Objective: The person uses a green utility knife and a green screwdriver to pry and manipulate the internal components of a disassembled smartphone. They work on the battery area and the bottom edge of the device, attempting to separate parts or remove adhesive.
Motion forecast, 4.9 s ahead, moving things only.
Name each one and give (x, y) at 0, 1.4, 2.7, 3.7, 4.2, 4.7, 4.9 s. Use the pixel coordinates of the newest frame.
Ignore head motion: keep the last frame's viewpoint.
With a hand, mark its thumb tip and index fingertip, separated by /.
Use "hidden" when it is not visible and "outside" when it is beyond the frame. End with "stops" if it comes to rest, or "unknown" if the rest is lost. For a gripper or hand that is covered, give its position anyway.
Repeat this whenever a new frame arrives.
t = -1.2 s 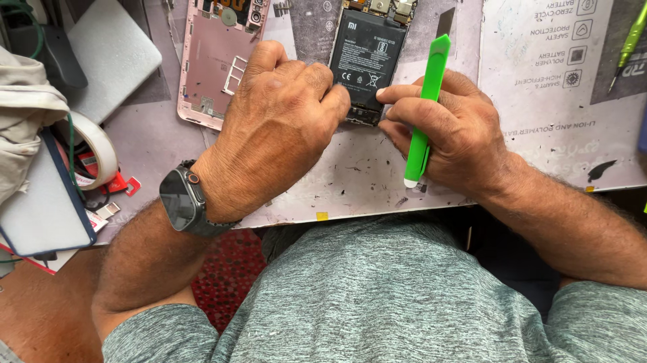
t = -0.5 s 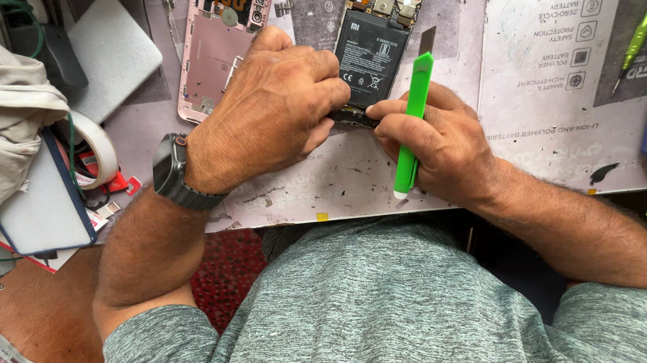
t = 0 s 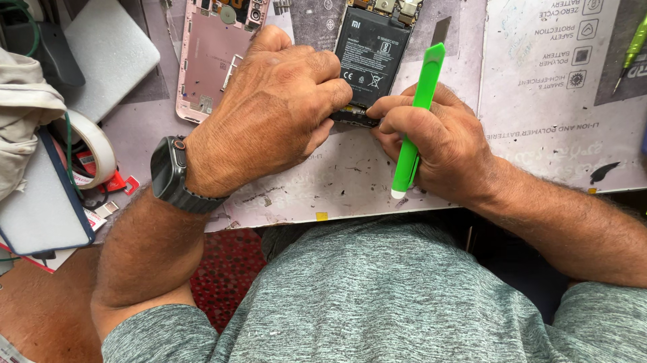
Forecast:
green utility knife: (422, 109) (420, 131) (440, 152) (452, 174) (456, 150) (412, 216) (412, 216)
opened smartphone with black battery: (372, 48) (364, 60) stops
small black speaker module: (352, 117) (356, 125) (358, 140) (329, 162) (327, 148) (340, 152) (334, 145)
left hand: (334, 114)/(340, 102) (338, 139)/(331, 131) (332, 154)/(325, 133) (318, 163)/(306, 161) (314, 144)/(301, 145) (319, 160)/(308, 161) (318, 156)/(306, 156)
right hand: (379, 139)/(390, 131) (372, 150)/(388, 132) (376, 158)/(395, 161) (402, 151)/(415, 165) (456, 156)/(448, 148) (366, 140)/(368, 111) (358, 139)/(350, 121)

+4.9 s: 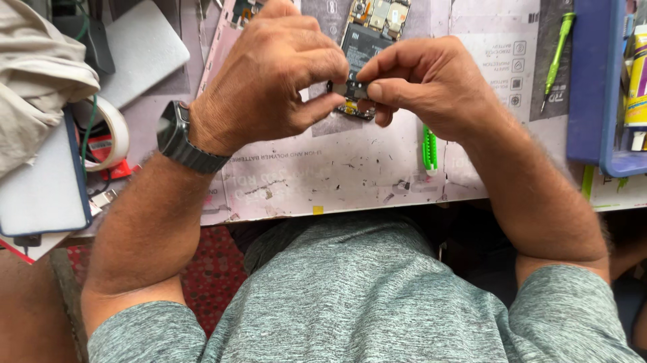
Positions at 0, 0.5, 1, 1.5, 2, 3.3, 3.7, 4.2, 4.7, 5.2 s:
opened smartphone with black battery: (370, 50) (370, 50) (370, 50) (370, 50) (370, 50) (370, 50) (370, 50) (361, 56) (365, 55) (353, 68)
small black speaker module: (353, 90) (354, 94) (348, 95) (348, 93) (349, 93) (224, 61) (223, 57) stops
left hand: (338, 99)/(333, 88) (335, 108)/(330, 86) (330, 105)/(322, 83) (331, 102)/(323, 84) (332, 102)/(327, 83) (213, 67)/(198, 42) (309, 95)/(309, 60) (327, 105)/(319, 86) (327, 106)/(321, 85) (326, 106)/(327, 75)
right hand: (373, 86)/(363, 78) (383, 93)/(365, 80) (383, 98)/(369, 82) (382, 105)/(366, 82) (381, 93)/(364, 80) (396, 62)/(395, 43) (405, 38)/(412, 24) (385, 19)/(399, 23) (399, 21)/(405, 34) (376, 32)/(389, 33)

